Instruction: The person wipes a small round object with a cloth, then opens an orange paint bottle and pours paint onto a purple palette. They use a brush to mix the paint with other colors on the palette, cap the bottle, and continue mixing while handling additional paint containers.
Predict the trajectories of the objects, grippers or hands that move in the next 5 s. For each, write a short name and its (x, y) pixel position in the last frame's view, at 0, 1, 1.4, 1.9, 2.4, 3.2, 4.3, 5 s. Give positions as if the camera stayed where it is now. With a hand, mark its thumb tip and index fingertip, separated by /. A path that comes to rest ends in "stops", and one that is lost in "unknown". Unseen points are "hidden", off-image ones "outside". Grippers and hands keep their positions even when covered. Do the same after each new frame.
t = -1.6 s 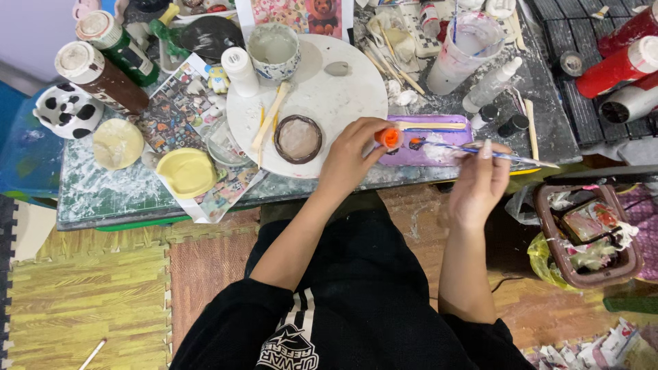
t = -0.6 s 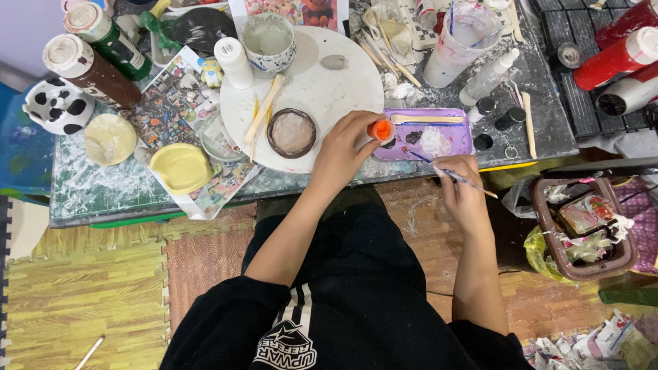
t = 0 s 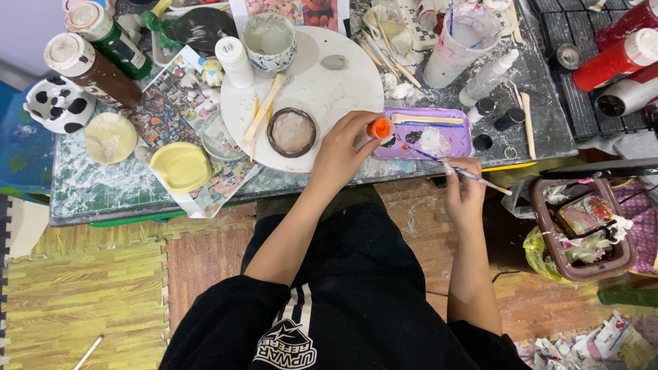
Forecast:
small bright orange paint jar: (379, 128) (379, 127) (378, 126) (374, 123) (354, 101) (352, 93) stops
blue-handled paintbrush: (458, 171) (483, 170) (479, 170) (482, 166) (485, 162) (494, 156) (492, 151) (488, 153)
left hand: (380, 142)/(379, 117) (381, 141)/(378, 115) (382, 139)/(378, 114) (377, 135)/(372, 111) (363, 112)/(329, 65) (406, 177)/(411, 158) (407, 161)/(384, 111) (407, 158)/(381, 112)
right hand: (446, 168)/(447, 166) (477, 165)/(480, 163) (474, 163)/(474, 164) (474, 161)/(478, 160) (476, 156)/(478, 157) (481, 150)/(483, 153) (478, 145)/(479, 150) (476, 147)/(478, 151)

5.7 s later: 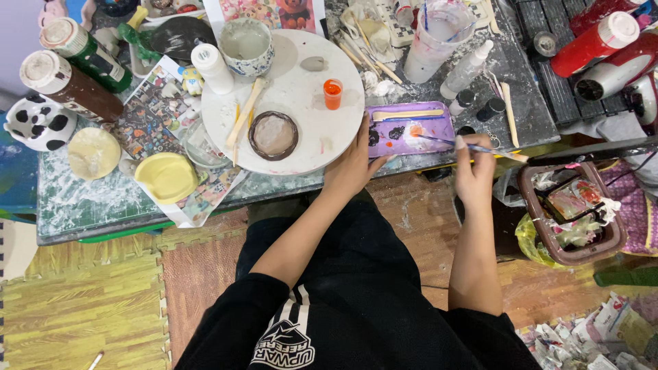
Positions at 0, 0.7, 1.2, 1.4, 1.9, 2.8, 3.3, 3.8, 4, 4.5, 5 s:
left hand: (391, 157)/(362, 114) (391, 158)/(363, 115) (390, 157)/(362, 115) (390, 157)/(361, 115) (390, 158)/(361, 117) (390, 158)/(362, 116) (390, 158)/(362, 116) (389, 157)/(363, 116) (388, 158)/(362, 117) (388, 159)/(362, 117) (398, 180)/(380, 135)

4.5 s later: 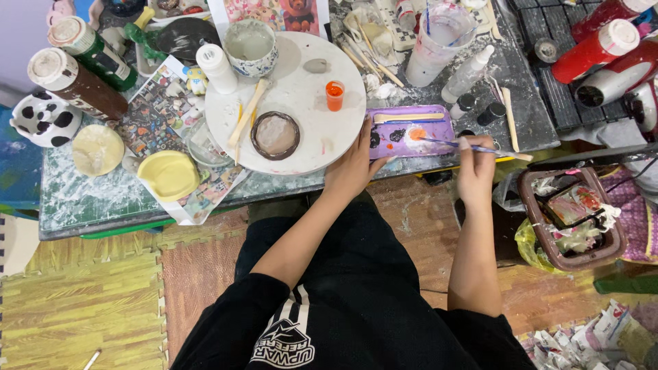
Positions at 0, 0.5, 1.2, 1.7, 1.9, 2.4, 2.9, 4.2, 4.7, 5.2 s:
blue-handled paintbrush: (474, 148) (472, 148) (473, 128) (473, 126) (475, 124) (474, 116) (473, 122) (496, 115) (496, 137) (483, 147)
small dark red-orange paint bottle: hidden hidden hidden hidden hidden hidden outside hidden (383, 143) (401, 155)
black bottle cap: hidden hidden hidden hidden hidden hidden outside hidden (395, 138) (418, 147)
left hand: (390, 159)/(364, 117) (399, 180)/(382, 135) (377, 26)/(375, 16) outside outside outside outside unknown
right hand: (463, 142)/(464, 145) (461, 143)/(463, 147) (456, 124)/(460, 127) (459, 126)/(461, 122) (459, 124)/(463, 120) (458, 119)/(464, 115) (457, 123)/(464, 119) (477, 113)/(478, 118) (484, 124)/(480, 129) (418, 152)/(425, 139)

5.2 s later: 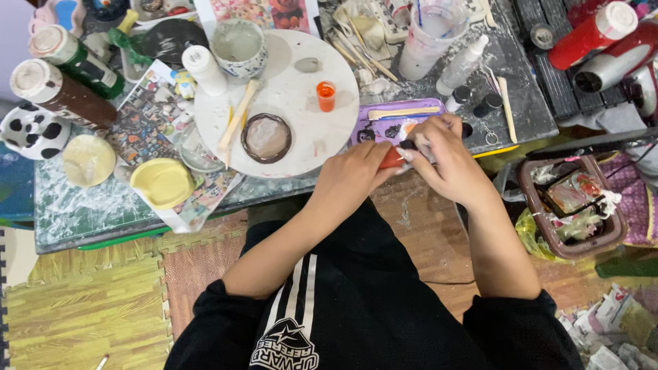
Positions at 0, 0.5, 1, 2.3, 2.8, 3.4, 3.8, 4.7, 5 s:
blue-handled paintbrush: (472, 146) (453, 165) (451, 189) (452, 104) (488, 142) (485, 149) (467, 149) (522, 84) (502, 100)
small dark red-orange paint bottle: (391, 158) (376, 177) (368, 180) (313, 175) (321, 171) (353, 172) (358, 166) (357, 168) (395, 169)
black bottle cap: (407, 150) (400, 172) (398, 173) (344, 133) stops
left hand: (395, 172)/(384, 148) (378, 163)/(360, 192) (367, 163)/(348, 192) (323, 182)/(316, 155) (329, 182)/(325, 156) (359, 185)/(354, 166) (362, 178)/(355, 156) (362, 179)/(354, 159) (396, 178)/(393, 153)
right hand: (408, 155)/(414, 142) (412, 184)/(449, 170) (407, 189)/(446, 180) (428, 118)/(418, 121) (518, 137)/(490, 146) (495, 138)/(487, 145) (469, 141)/(469, 151) (533, 77)/(529, 90) (520, 95)/(512, 101)

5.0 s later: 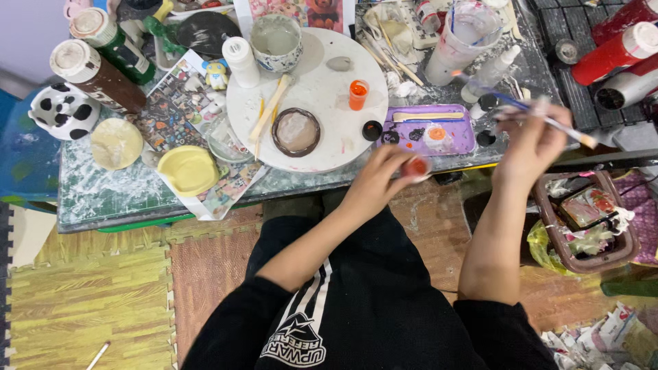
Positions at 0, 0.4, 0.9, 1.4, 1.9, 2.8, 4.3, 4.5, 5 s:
blue-handled paintbrush: (524, 107) (576, 143) (566, 151) (546, 147) (483, 154) (512, 198) (557, 174) (560, 172) (567, 165)
small dark red-orange paint bottle: (414, 168) (434, 85) (426, 89) (426, 89) (426, 89) (426, 89) hidden (431, 80) (438, 75)
crumpled white tissue: (406, 89) (415, 83) (424, 77) (435, 69) (416, 119) (345, 97) hidden hidden hidden
left hand: (413, 178)/(412, 153) (435, 93)/(435, 81) (409, 85)/(403, 68) (417, 86)/(417, 70) (399, 132)/(406, 114) (349, 106)/(344, 93) (419, 84)/(421, 75) (422, 78)/(421, 74) (439, 87)/(438, 63)
right hand: (544, 103)/(534, 109) (608, 157)/(587, 157) (601, 163)/(577, 164) (581, 157)/(559, 159) (513, 159)/(497, 160) (531, 207)/(527, 203) (589, 189)/(566, 188) (591, 187)/(568, 186) (598, 178)/(575, 181)

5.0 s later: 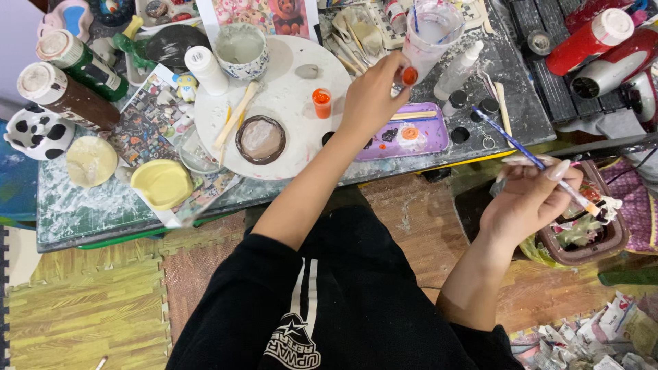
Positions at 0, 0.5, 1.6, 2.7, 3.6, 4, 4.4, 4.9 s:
blue-handled paintbrush: (535, 160) (504, 194) (473, 183) (472, 196) (517, 171) (458, 156) stops
small dark red-orange paint bottle: (407, 77) (402, 125) (389, 139) (386, 142) (366, 141) (368, 167) (382, 158) (377, 154)
left hand: (410, 89)/(405, 66) (397, 139)/(400, 110) (381, 154)/(380, 125) (376, 152)/(378, 130) (358, 153)/(355, 128) (367, 183)/(362, 155) (378, 171)/(376, 146) (375, 167)/(372, 143)
right hand: (563, 172)/(544, 176) (501, 186)/(504, 181) (491, 186)/(486, 184) (476, 195)/(488, 194) (525, 169)/(528, 167) (460, 154)/(459, 155) stops

